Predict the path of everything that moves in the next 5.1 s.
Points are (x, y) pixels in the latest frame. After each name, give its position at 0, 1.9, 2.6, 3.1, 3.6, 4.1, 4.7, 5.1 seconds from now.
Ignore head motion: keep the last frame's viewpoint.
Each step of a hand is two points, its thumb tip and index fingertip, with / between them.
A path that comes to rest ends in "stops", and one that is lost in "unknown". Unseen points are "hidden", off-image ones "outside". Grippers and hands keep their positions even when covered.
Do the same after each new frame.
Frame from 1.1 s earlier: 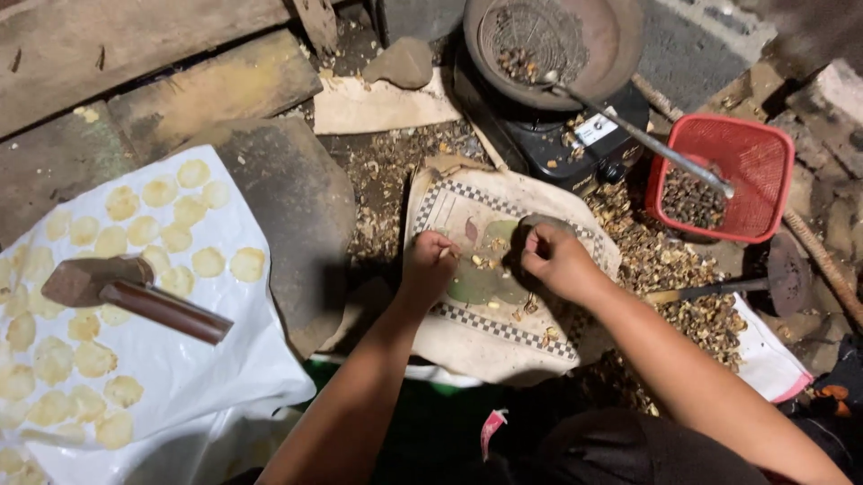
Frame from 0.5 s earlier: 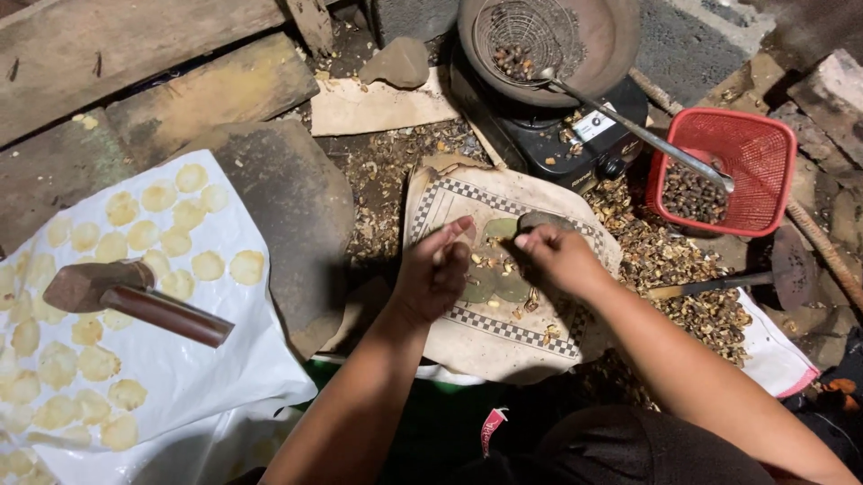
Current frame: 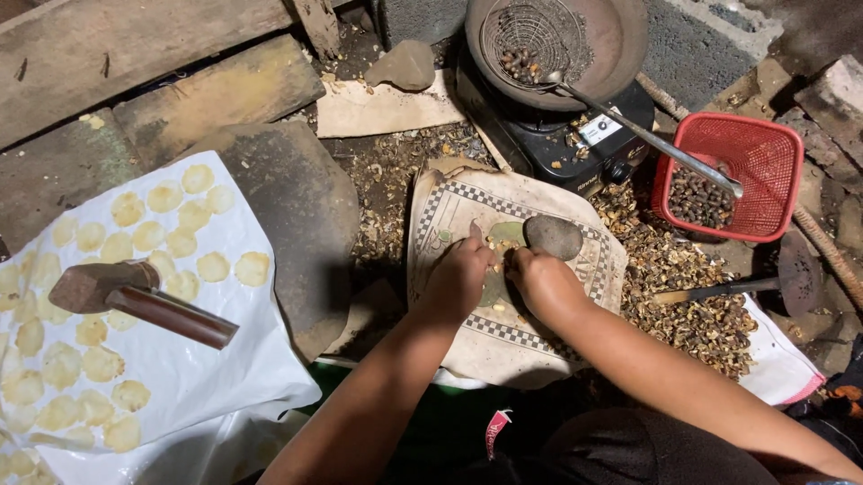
metal hammer with brown handle: (138, 303) (133, 291) (123, 127) (211, 199) (138, 170) (195, 198) (120, 178) (175, 211)
white plastic sheet with yellow chips: (148, 321) (148, 321) (186, 322) (212, 317) stops
left hand: (487, 266)/(491, 264) (112, 296)/(109, 289) (197, 217)/(199, 215) (104, 273)/(106, 263) (165, 222)/(144, 202) (103, 292)/(93, 283) (161, 231)/(150, 226) (71, 293)/(56, 281)
right hand: (515, 275)/(517, 268) (111, 313)/(142, 287) (106, 177)/(128, 179) (190, 210)/(234, 185) (110, 198)/(158, 188) (183, 223)/(220, 203) (86, 213)/(137, 197) (163, 235)/(195, 217)

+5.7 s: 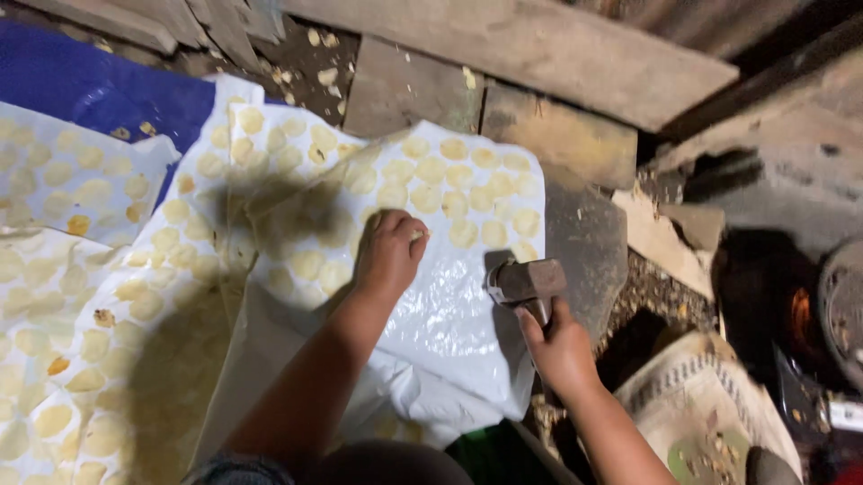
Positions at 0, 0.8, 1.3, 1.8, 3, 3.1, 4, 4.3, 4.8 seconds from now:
metal hammer with brown handle: (533, 296) (472, 213) (452, 234) (440, 226) (545, 270) (545, 265) (549, 286) stops
wire mesh strainer with long metal handle: (862, 359) (862, 359) (862, 359) (862, 359) (862, 359) (862, 359) (862, 359) outside outside
white plastic sheet with yellow chips: (398, 276) (398, 276) (400, 266) (396, 277) (425, 263) (423, 260) (512, 272) stops
left hand: (428, 236)/(424, 229) (403, 234)/(407, 208) (374, 227)/(351, 194) (369, 223)/(353, 195) (427, 182)/(401, 142) (428, 187)/(399, 141) unknown
right hand: (525, 312)/(550, 300) (460, 226)/(481, 233) (439, 259)/(467, 244) (433, 240)/(457, 238) (533, 287)/(555, 287) (534, 285)/(556, 286) outside/(723, 460) outside outside

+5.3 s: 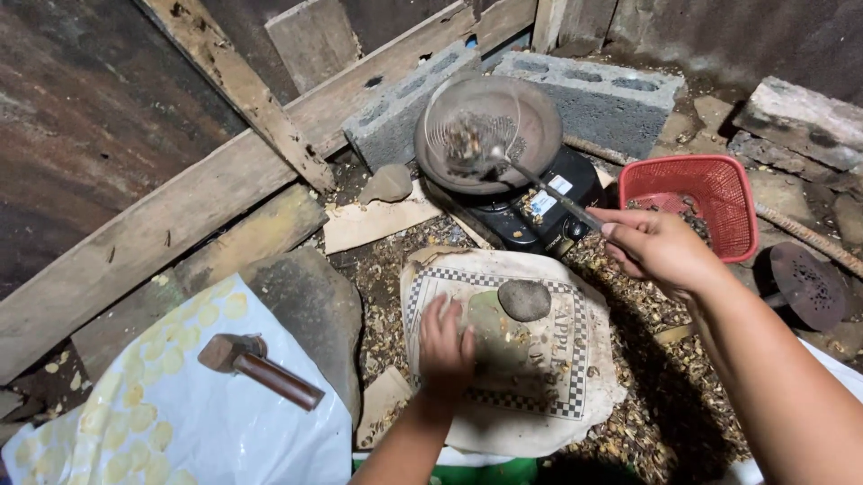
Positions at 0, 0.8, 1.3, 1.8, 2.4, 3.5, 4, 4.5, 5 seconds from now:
wire mesh strainer with long metal handle: (512, 164) (541, 294) (860, 229) (846, 308) stops
perforated skimmer ladle with wooden handle: (782, 295) (782, 295) (782, 295) (767, 301) outside (513, 121) (506, 160) (499, 147) (507, 152)
left hand: (466, 329)/(460, 304) (490, 337)/(449, 298) (471, 338)/(476, 320) (480, 333)/(477, 314) (475, 335)/(470, 316) (480, 333)/(472, 313) (485, 335)/(478, 317) (478, 333)/(475, 319) (465, 330)/(459, 309)
right hand: (603, 231)/(586, 222) (693, 395)/(669, 360) (818, 337)/(835, 327) (657, 338)/(669, 331) (769, 302)/(818, 268) (580, 186)/(568, 156) (556, 195)/(548, 190) (563, 209)/(550, 181) (550, 198)/(554, 180)

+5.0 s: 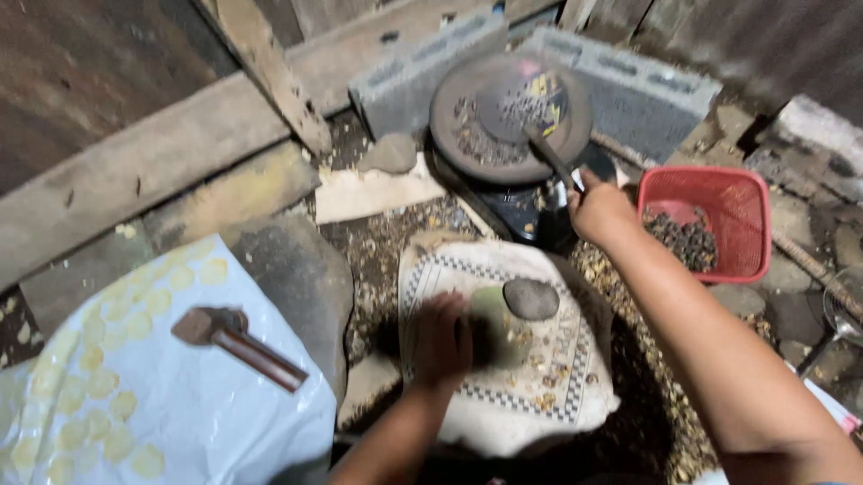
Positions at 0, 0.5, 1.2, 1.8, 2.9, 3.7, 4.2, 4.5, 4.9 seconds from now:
round dark pounding stone: (530, 298) (536, 304) (503, 316) (506, 312) (491, 302) (501, 304) (486, 316) (493, 296) (490, 298)
left hand: (470, 323)/(466, 300) (489, 321)/(485, 313) (482, 323)/(479, 312) (483, 316)/(483, 312) (481, 325)/(476, 308) (473, 324)/(465, 312) (469, 326)/(465, 311) (473, 325)/(468, 313) (466, 327)/(465, 311)
right hand: (576, 193)/(581, 174) (534, 320)/(530, 286) (500, 328)/(499, 298) (511, 328)/(504, 301) (498, 321)/(492, 287) (504, 325)/(500, 295) (489, 328)/(483, 298) (490, 316)/(489, 288) (490, 316)/(490, 290)

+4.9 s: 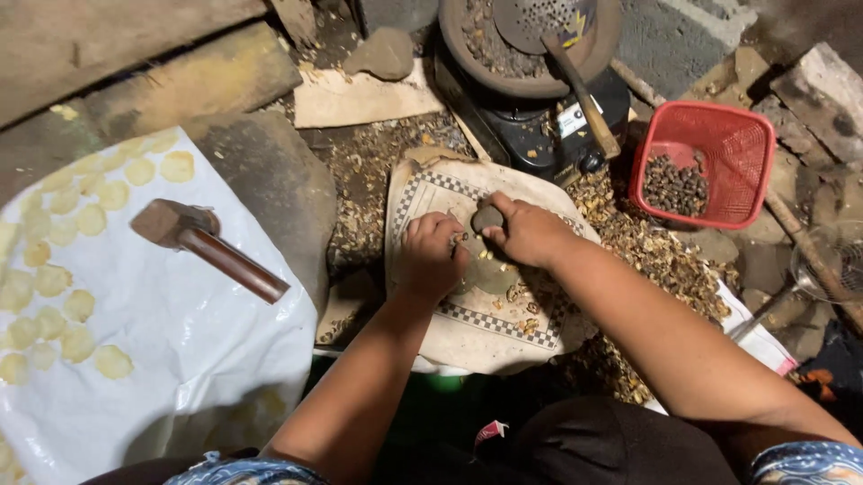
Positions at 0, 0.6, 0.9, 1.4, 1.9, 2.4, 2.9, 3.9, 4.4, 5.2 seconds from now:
round dark pounding stone: (489, 220) (499, 230) (489, 215) (493, 225) (484, 206) (480, 217) (478, 211) (459, 223) (443, 205) (521, 247)
left hand: (459, 248)/(460, 232) (469, 246)/(468, 231) (460, 243)/(458, 232) (468, 241)/(461, 227) (454, 237)/(456, 230) (455, 230)/(449, 203) (433, 226)/(444, 201) (434, 219)/(434, 212) (426, 222)/(428, 216) (382, 245)/(385, 249)
right hand: (489, 236)/(490, 211) (500, 249)/(499, 217) (491, 236)/(492, 206) (497, 244)/(497, 213) (478, 228)/(483, 201) (483, 235)/(480, 206) (481, 227)/(476, 203) (456, 241)/(456, 212) (446, 226)/(442, 195) (519, 264)/(522, 222)

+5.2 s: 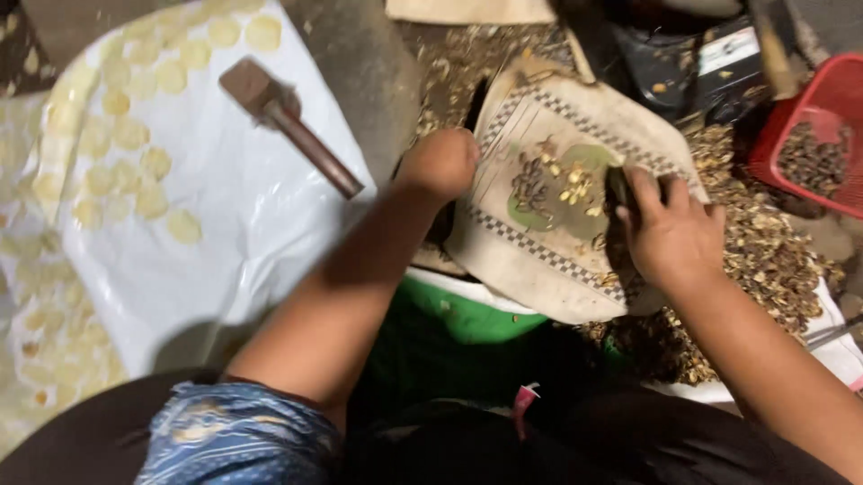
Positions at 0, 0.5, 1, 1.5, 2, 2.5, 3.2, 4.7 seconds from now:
round dark pounding stone: (628, 193) (627, 213) (656, 202) (652, 212) (648, 223) stops
left hand: (465, 163)/(465, 169) (435, 315)/(438, 324) (505, 291)/(495, 301) (513, 265)/(501, 275) (559, 228)/(556, 211) (588, 209)/(583, 193) (559, 178)/(554, 187) unknown
right hand: (620, 211)/(636, 165) (617, 245)/(623, 187) (632, 224)/(646, 181) (557, 179)/(552, 167) (607, 169)/(603, 164) (604, 186)/(595, 202) (591, 190)/(592, 172) (626, 183)/(619, 181)

